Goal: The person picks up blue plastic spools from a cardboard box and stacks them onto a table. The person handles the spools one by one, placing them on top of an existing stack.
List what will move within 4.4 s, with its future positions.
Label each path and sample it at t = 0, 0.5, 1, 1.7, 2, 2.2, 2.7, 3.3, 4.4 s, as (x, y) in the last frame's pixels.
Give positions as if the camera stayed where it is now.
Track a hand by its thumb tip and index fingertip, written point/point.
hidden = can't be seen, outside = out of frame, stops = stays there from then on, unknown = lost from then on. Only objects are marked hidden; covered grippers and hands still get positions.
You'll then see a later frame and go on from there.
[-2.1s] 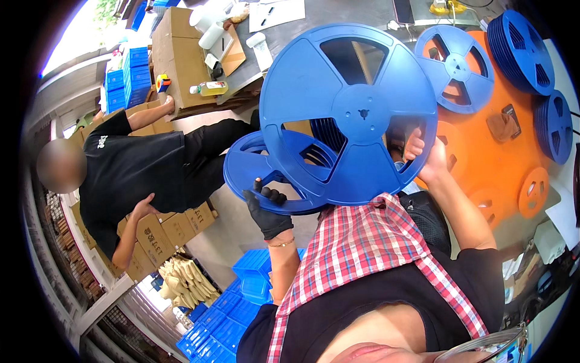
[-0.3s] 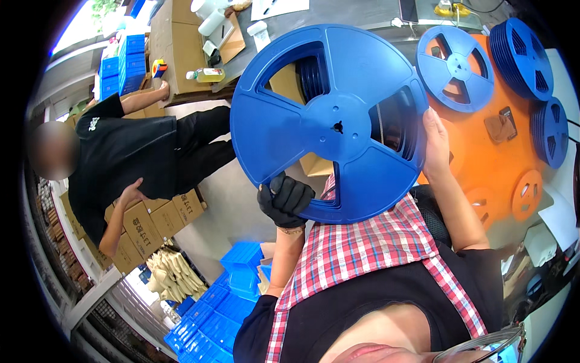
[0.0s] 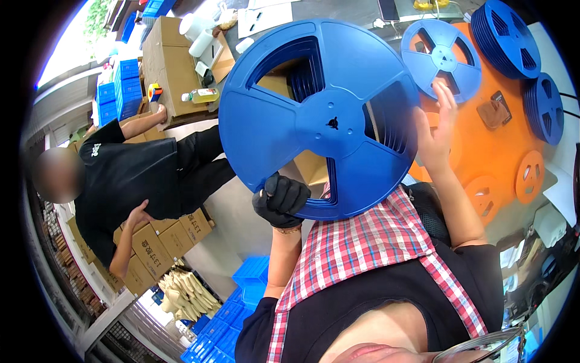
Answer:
stack of blue plastic spools: (322, 124) (328, 126) (323, 135) (311, 166) (293, 183) (289, 192) (277, 192) (260, 216) (302, 226)
blue plastic spool: (326, 122) (337, 132) (328, 141) (309, 167) (291, 188) (289, 196) (284, 188) (273, 164) (186, 172)
right hand: (416, 108)/(424, 93) (363, 139)/(378, 141) (368, 146)/(376, 151) (357, 176)/(353, 170) (344, 188)/(341, 178) (344, 195)/(339, 183) (325, 222)/(321, 169) (336, 164)/(317, 129) (295, 111)/(292, 104)

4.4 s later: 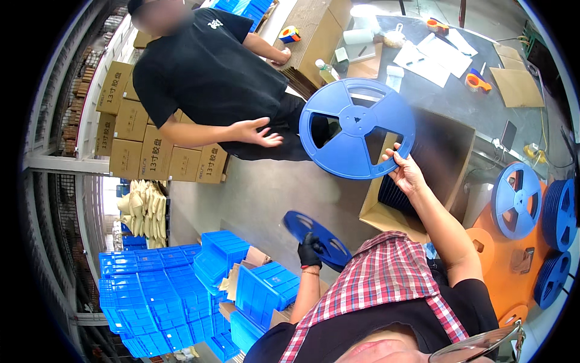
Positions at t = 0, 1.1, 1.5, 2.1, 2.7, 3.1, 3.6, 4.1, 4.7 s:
stack of blue plastic spools: (317, 240) (357, 201) (372, 193) (366, 196) (354, 199) (345, 208) (341, 194) (348, 162) (345, 165)
blue plastic spool: (357, 125) (207, 3) stops
light blue plastic spool: (517, 200) (517, 200) (514, 204) (494, 179) (457, 143) (454, 145) (455, 147) (441, 150) (432, 166)
left hand: (307, 233)/(313, 236) (328, 200)/(331, 208) (335, 189)/(339, 198) (333, 196)/(337, 203) (328, 206)/(334, 212) (324, 208)/(331, 215) (307, 202)/(315, 207) (288, 175)/(310, 166) (311, 199)/(319, 192)
right hand: (396, 153)/(395, 146) (474, 227)/(490, 225) (478, 227)/(485, 221) (453, 218)/(455, 211) (432, 206)/(431, 194) (427, 217)/(424, 205) (427, 223)/(424, 212) (426, 226)/(424, 217) (423, 247)/(416, 236)

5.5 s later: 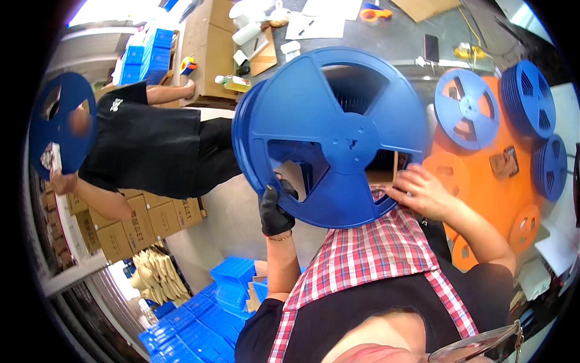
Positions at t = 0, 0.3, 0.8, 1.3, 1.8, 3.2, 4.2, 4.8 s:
stack of blue plastic spools: (295, 150) (286, 143) (290, 157) (294, 160) (298, 158) (280, 165) (322, 148) (327, 169)
light blue plastic spool: (344, 141) (331, 131) (328, 131) (340, 133) (349, 131) (441, 128) (472, 107) (472, 107)
left hand: (268, 189)/(279, 179) (260, 193)/(267, 180) (268, 196)/(274, 183) (281, 200)/(288, 188) (286, 199)/(292, 185) (230, 226)/(242, 213) (293, 188)/(298, 182) (303, 211)/(298, 195)
right hand: (404, 206)/(394, 190) (395, 177)/(388, 156) (360, 162)/(351, 142) (364, 156)/(360, 146) (378, 150)/(369, 146) (450, 140)/(445, 140) (348, 141)/(349, 141) (350, 187)/(343, 169)

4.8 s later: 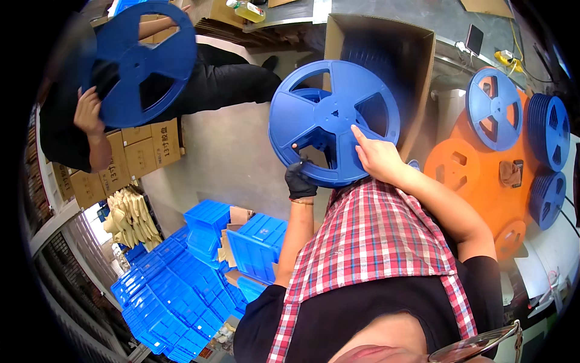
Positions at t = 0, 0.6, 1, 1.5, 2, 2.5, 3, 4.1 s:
stack of blue plastic spools: (334, 123) (340, 119) (350, 115) (350, 119) (332, 142) (325, 151) (322, 153) (324, 158)
left hand: (298, 166)/(295, 145) (296, 165)/(295, 142) (302, 160)/(305, 135) (295, 162)/(295, 134) (285, 178)/(284, 153) (278, 179)/(279, 161) (277, 185)/(275, 166) (285, 189)/(285, 174)
right hand: (360, 150)/(356, 127) (358, 153)/(352, 129) (360, 140)/(352, 114) (460, 117)/(465, 104) (487, 135)/(495, 123) (485, 136)/(492, 120) (493, 130)/(500, 121) (486, 122)/(491, 121)

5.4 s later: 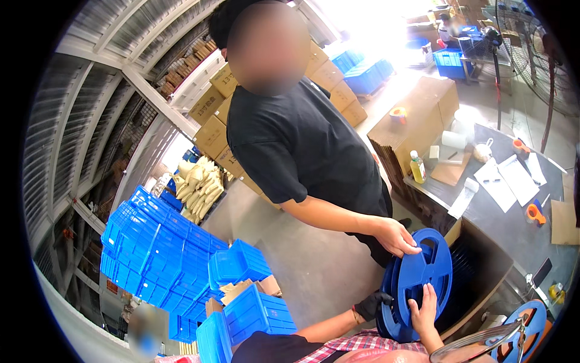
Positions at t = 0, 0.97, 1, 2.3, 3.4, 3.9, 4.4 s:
stack of blue plastic spools: (401, 292) (392, 280) (392, 281) (417, 257) (398, 262) (400, 266) (413, 267)
blue plastic spool: (426, 277) (409, 270) (409, 271) (434, 252) (437, 259) (440, 266) (501, 327)
left hand: (388, 299)/(392, 301) (394, 298)/(401, 289) (395, 298)/(401, 290) (361, 294)/(370, 284) (375, 281)/(384, 270) (377, 277)/(385, 271) (391, 266)/(399, 273)
right hand: (412, 302)/(426, 288) (385, 321)/(399, 317) (385, 321)/(399, 317) (478, 284)/(473, 278) (482, 283)/(481, 280) (481, 292)/(481, 289) (501, 360)/(503, 355)

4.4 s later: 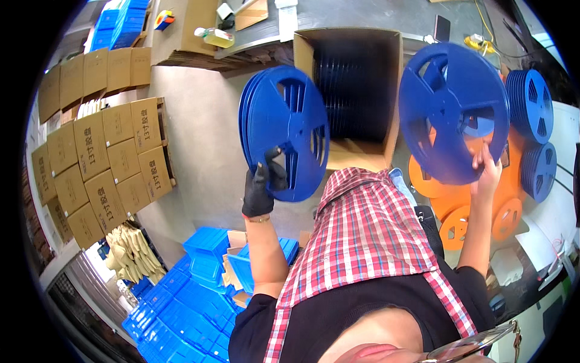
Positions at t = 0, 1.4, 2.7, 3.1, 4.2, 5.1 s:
stack of blue plastic spools: (285, 133) (372, 127) (378, 115) hidden hidden hidden
blue plastic spool: (453, 113) (442, 174) (442, 174) (442, 174) (443, 175) (438, 206)
left hand: (261, 160)/(279, 152) (381, 182)/(376, 167) (323, 215)/(322, 211) (255, 175)/(264, 146) (407, 154)/(403, 130) (397, 177)/(394, 177)
right hand: (487, 147)/(483, 140) (361, 174)/(359, 165) (392, 120)/(386, 121) (411, 195)/(413, 192) (380, 281)/(357, 307) (314, 324)/(296, 329)

